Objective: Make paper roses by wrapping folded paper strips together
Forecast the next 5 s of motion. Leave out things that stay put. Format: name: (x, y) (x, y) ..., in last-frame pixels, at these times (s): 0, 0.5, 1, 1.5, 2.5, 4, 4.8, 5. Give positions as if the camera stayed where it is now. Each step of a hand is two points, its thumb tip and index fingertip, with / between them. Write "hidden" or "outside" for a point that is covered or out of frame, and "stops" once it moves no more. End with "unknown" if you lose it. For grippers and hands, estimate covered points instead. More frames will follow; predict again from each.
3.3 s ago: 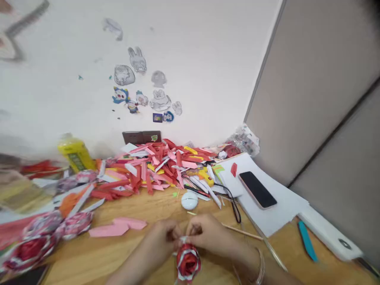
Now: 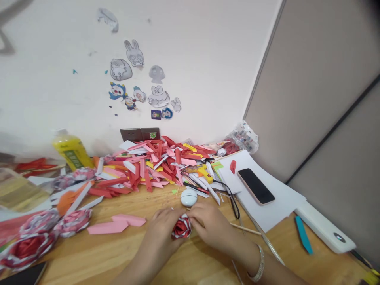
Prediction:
red and white paper rose: (181, 226) (181, 225) (179, 221) (179, 221) (179, 219) (179, 234) (179, 245) (181, 244)
left hand: (183, 231)/(189, 216) (182, 229)/(188, 212) (182, 227)/(186, 206) (183, 229)/(186, 207) (183, 227)/(186, 205) (181, 222)/(186, 222) (183, 224)/(184, 230) (183, 224)/(186, 229)
right hand: (191, 218)/(185, 224) (192, 218)/(183, 216) (189, 240)/(179, 209) (184, 240)/(181, 211) (184, 237)/(180, 207) (184, 224)/(181, 222) (184, 224)/(185, 223) (185, 222)/(185, 221)

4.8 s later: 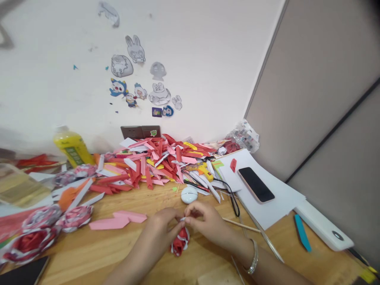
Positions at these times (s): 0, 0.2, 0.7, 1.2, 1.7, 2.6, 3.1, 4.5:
red and white paper rose: (180, 241) (182, 240) (182, 235) (186, 242) (187, 244) (186, 246) (188, 234) (189, 230)
left hand: (183, 221)/(184, 227) (183, 221)/(187, 225) (183, 214)/(180, 221) (186, 222)/(185, 226) (188, 225)/(185, 230) (182, 225)/(185, 235) (187, 251)/(196, 221) (189, 239)/(201, 215)
right hand: (185, 221)/(186, 220) (186, 219)/(186, 218) (184, 223)/(183, 217) (186, 227)/(187, 221) (186, 227)/(188, 226) (190, 230)/(188, 228) (195, 223)/(190, 222) (197, 217)/(198, 223)

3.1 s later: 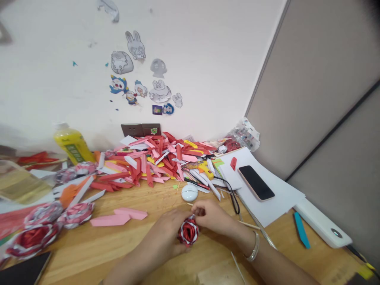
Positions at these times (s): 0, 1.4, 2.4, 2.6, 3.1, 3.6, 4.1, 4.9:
red and white paper rose: (188, 231) (189, 228) (189, 226) (189, 224) (187, 221) stops
left hand: (187, 248)/(196, 219) (189, 236)/(201, 212) (188, 232)/(199, 211) (187, 230)/(196, 210) (184, 226)/(195, 210) stops
right hand: (194, 220)/(190, 220) (196, 215)/(197, 221) (194, 212)/(195, 219) (193, 209)/(192, 217) (193, 205)/(194, 218) (190, 211)/(187, 220) (191, 213)/(184, 217) (192, 216)/(184, 215)

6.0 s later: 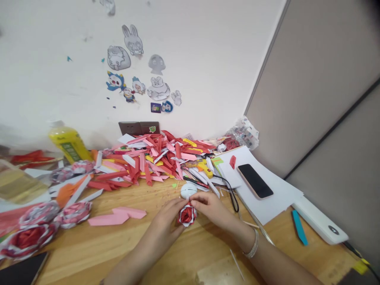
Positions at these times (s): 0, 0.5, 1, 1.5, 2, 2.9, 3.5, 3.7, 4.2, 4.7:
red and white paper rose: (187, 215) (189, 223) (190, 226) (189, 228) (190, 229) (190, 227) (190, 226) (190, 226) (190, 226) (187, 225)
left hand: (184, 221)/(191, 204) (188, 229)/(197, 214) (185, 233)/(194, 205) (183, 236)/(196, 209) (184, 238)/(198, 210) (185, 234)/(195, 219) (186, 232)/(193, 217) (187, 232)/(193, 219) (188, 233)/(193, 221) (186, 230)/(189, 220)
right hand: (191, 203)/(186, 202) (190, 207)/(189, 208) (189, 211)/(192, 211) (189, 213)/(192, 210) (189, 214)/(191, 212) (194, 215)/(191, 215) (192, 212)/(190, 216) (192, 211)/(190, 216) (191, 212)/(191, 216) (190, 214)/(187, 221)

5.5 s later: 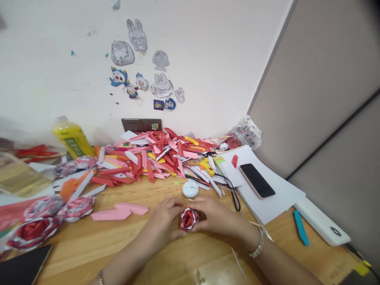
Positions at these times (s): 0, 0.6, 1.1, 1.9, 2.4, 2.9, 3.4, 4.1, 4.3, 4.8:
red and white paper rose: (189, 219) (188, 221) (188, 222) (189, 221) (187, 209) (184, 222) (184, 226) (189, 237) stops
left hand: (186, 234)/(191, 216) (189, 231)/(185, 223) (188, 233)/(184, 224) (189, 231)/(184, 224) (181, 202)/(181, 198) (182, 206)/(180, 207) (183, 212)/(186, 215) (190, 219)/(186, 221) (191, 221)/(186, 222) (190, 220)/(187, 225)
right hand: (190, 235)/(185, 220) (189, 238)/(187, 226) (189, 237)/(187, 226) (188, 239)/(186, 224) (187, 223)/(185, 204) (180, 248)/(180, 214) (187, 217)/(184, 211) (184, 225)/(188, 222) (185, 225)/(188, 221) (186, 224)/(190, 223)

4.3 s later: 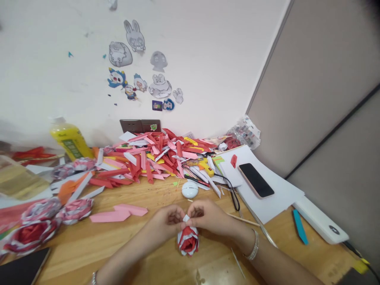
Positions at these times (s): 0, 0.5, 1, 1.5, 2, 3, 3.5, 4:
red and white paper rose: (188, 240) (189, 239) (190, 240) (189, 240) (189, 224) (187, 222) (185, 217) (184, 215)
left hand: (190, 222)/(186, 223) (190, 221)/(186, 226) (182, 224)/(186, 231) (186, 220)/(189, 228) (191, 230)/(191, 203) (190, 226)/(192, 210) (188, 221)/(189, 206) (188, 221)/(189, 206)
right hand: (185, 226)/(187, 221) (185, 225)/(190, 224) (189, 222)/(192, 228) (188, 223)/(191, 230) (192, 209)/(191, 213) (192, 213)/(185, 216) (194, 207)/(186, 208) (194, 207)/(186, 206)

